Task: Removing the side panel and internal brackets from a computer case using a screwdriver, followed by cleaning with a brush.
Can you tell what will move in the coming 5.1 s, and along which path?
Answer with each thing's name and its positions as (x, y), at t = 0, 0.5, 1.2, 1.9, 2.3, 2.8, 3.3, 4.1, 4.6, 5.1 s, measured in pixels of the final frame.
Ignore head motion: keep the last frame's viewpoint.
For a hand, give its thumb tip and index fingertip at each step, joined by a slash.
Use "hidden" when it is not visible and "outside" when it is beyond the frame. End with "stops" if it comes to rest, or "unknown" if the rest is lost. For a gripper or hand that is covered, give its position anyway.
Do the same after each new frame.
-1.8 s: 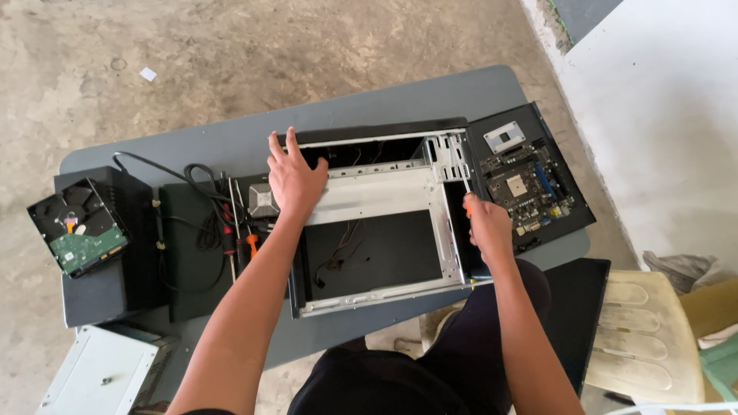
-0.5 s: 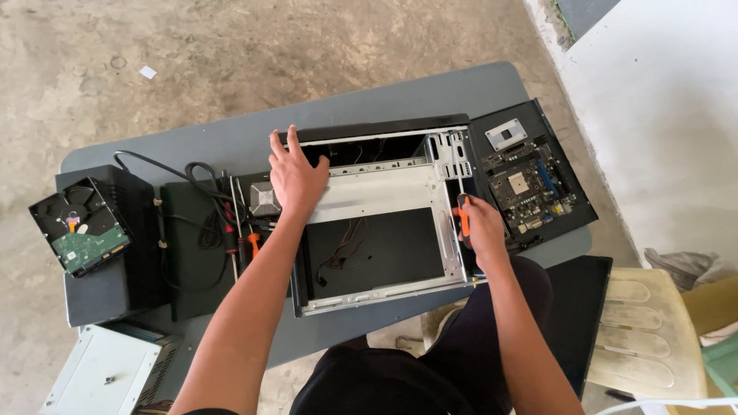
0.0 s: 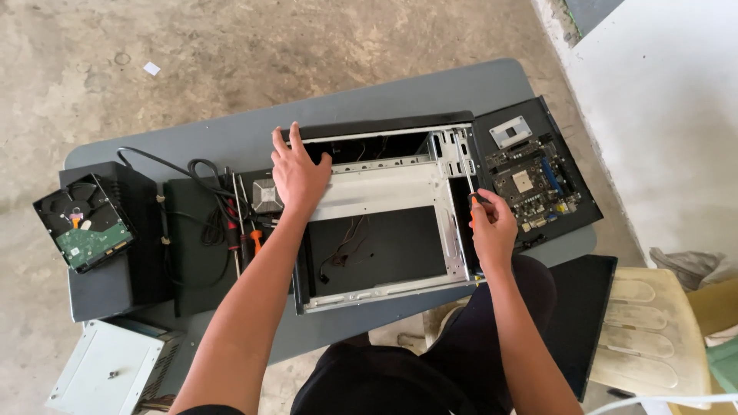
long screwdriver with orange and black handle: (474, 199) (479, 214) (392, 244) (362, 270) (374, 257) (371, 258) (373, 258) (391, 247) (426, 249) (419, 247)
left hand: (324, 160)/(294, 129) (323, 159)/(293, 128) (298, 157)/(325, 152) (288, 165)/(295, 173) (277, 141)/(290, 152) (285, 146)/(293, 157) (299, 138)/(296, 140) (297, 137)/(294, 147) (287, 146)/(289, 154) (285, 148)/(279, 174)
right hand: (476, 206)/(478, 194) (484, 220)/(484, 206) (403, 262)/(400, 242) (374, 284)/(368, 268) (388, 270)/(384, 256) (383, 273)/(377, 257) (385, 271)/(380, 255) (396, 265)/(393, 247) (422, 267)/(425, 251) (414, 266)/(418, 252)

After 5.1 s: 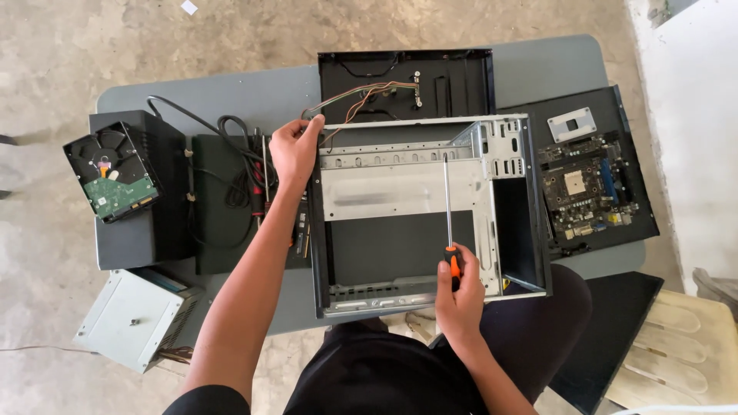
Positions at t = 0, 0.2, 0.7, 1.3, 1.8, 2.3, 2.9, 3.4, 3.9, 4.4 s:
long screwdriver with orange and black handle: (451, 244) (447, 251) (436, 285) (428, 283) (405, 296) (438, 297) (356, 272) (353, 275) (383, 267) (416, 283)
open metal computer case: (424, 214) (424, 218) (435, 221) (431, 223) (431, 227) (425, 234) (424, 231) (418, 232) (416, 224) (432, 214)
left hand: (320, 117)/(311, 145) (315, 120)/(310, 146) (302, 149)/(304, 163) (298, 148)/(300, 167) (299, 143)/(300, 166) (300, 158)/(301, 161) (299, 161)/(298, 166) (290, 162)/(291, 167) (291, 153)/(292, 159) (315, 129)/(317, 138)
right hand: (444, 264)/(449, 248) (441, 271)/(447, 254) (417, 301)/(438, 282) (418, 297)/(427, 290) (387, 327)/(411, 303) (451, 308)/(445, 294) (358, 267)/(357, 264) (350, 265)/(350, 265) (375, 269)/(372, 269) (404, 288)/(400, 284)

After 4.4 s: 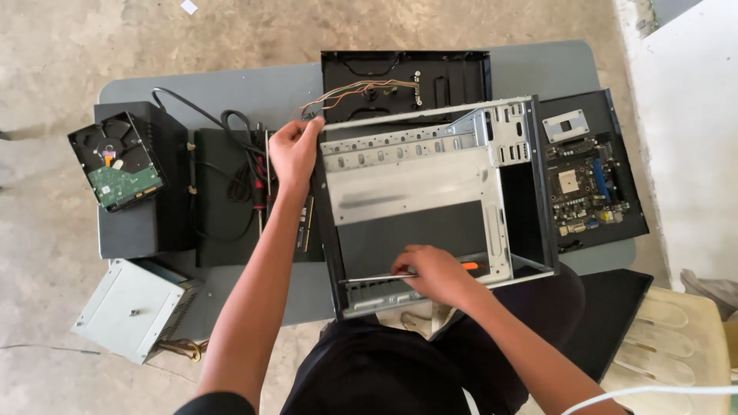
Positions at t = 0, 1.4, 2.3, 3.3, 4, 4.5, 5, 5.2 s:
long screwdriver with orange and black handle: (415, 274) (360, 351) (418, 314) (509, 320) (488, 312) (598, 310) (576, 286) (579, 281)
black plastic case panel with coloured wires: (406, 89) (406, 89) (406, 89) (398, 84) (391, 55) (367, 26) (403, 218) (406, 220)
left hand: (319, 122)/(320, 130) (302, 288)/(300, 309) (259, 277)/(242, 272) (326, 80)/(318, 89) (310, 20)/(298, 39) (213, 19)/(218, 46) (295, 202)/(301, 211) (302, 214)/(297, 218)
right hand: (403, 280)/(399, 275) (333, 341)/(326, 330) (396, 306)/(390, 298) (493, 304)/(485, 314) (475, 304)/(470, 311) (586, 297)/(550, 303) (561, 278)/(559, 282) (576, 274)/(564, 262)

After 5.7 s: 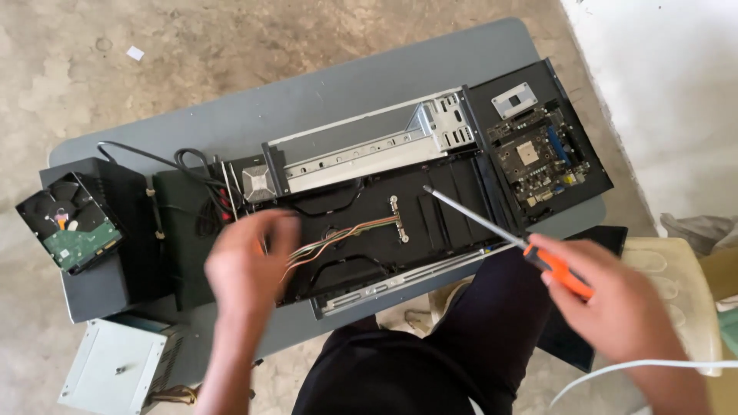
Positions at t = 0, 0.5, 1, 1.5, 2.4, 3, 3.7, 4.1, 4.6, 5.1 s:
long screwdriver with orange and black handle: (528, 248) (486, 247) (473, 243) (473, 235) (454, 231) (440, 228) (447, 236) (446, 229) (448, 226) (458, 228)
left hand: (289, 225)/(287, 218) (405, 246)/(409, 231) (405, 242)/(410, 239) (405, 241)/(411, 237) (430, 259)/(433, 224) (438, 238)/(438, 234) (436, 241)/(442, 228) (440, 242)/(448, 229) (442, 247)/(437, 235) (403, 245)/(417, 230)
right hand: (549, 284)/(533, 241) (504, 264)/(498, 241) (485, 253)/(481, 240) (482, 236)/(484, 232) (451, 251)/(460, 253) (459, 226)/(470, 222) (473, 259)/(465, 222) (504, 243)/(493, 268) (496, 238)/(466, 247) (494, 239)/(462, 222)

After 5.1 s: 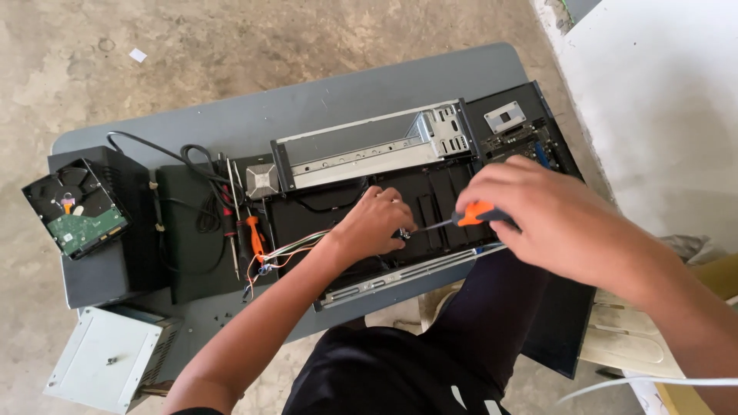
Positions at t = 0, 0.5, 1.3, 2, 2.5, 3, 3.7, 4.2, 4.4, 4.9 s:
long screwdriver with orange and black handle: (459, 219) (462, 206) (450, 190) (444, 184) (424, 173) (416, 174) (428, 176) (438, 170) (436, 169) (433, 177)
left hand: (401, 244)/(415, 230) (385, 216)/(387, 207) (385, 217)/(383, 189) (398, 218)/(403, 193) (420, 187)/(398, 196) (421, 185)/(395, 193) (424, 189)/(411, 194) (417, 183)/(410, 206) (416, 183)/(418, 198) (411, 188)/(417, 199)
right hand: (491, 229)/(462, 214) (505, 229)/(476, 203) (467, 186)/(468, 187) (459, 178)/(463, 184) (432, 187)/(426, 164) (445, 195)/(412, 164) (429, 176)/(436, 139) (456, 158)/(451, 156) (453, 157)/(448, 155) (434, 159)/(473, 166)

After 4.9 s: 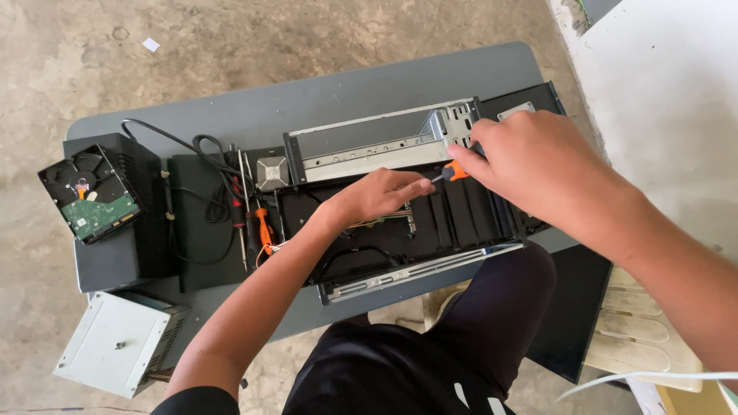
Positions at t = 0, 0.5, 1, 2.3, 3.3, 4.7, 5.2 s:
long screwdriver with orange and black handle: (451, 172) (452, 165) (462, 173) (527, 217) (400, 291) stops
paintbrush with blue and yellow handle: hidden hidden hidden hidden hidden (503, 205) (586, 197)
left hand: (427, 182)/(432, 195) (437, 185)/(439, 178) (451, 188)/(440, 186) (358, 188)/(358, 184) (200, 233)/(201, 230) (220, 238)/(220, 232) (291, 195)/(287, 183)
right hand: (453, 153)/(492, 162) (459, 153)/(474, 150) (461, 150)/(480, 150) (567, 230)/(539, 204) (407, 296)/(420, 298) (514, 220)/(512, 227) (591, 192)/(571, 196)

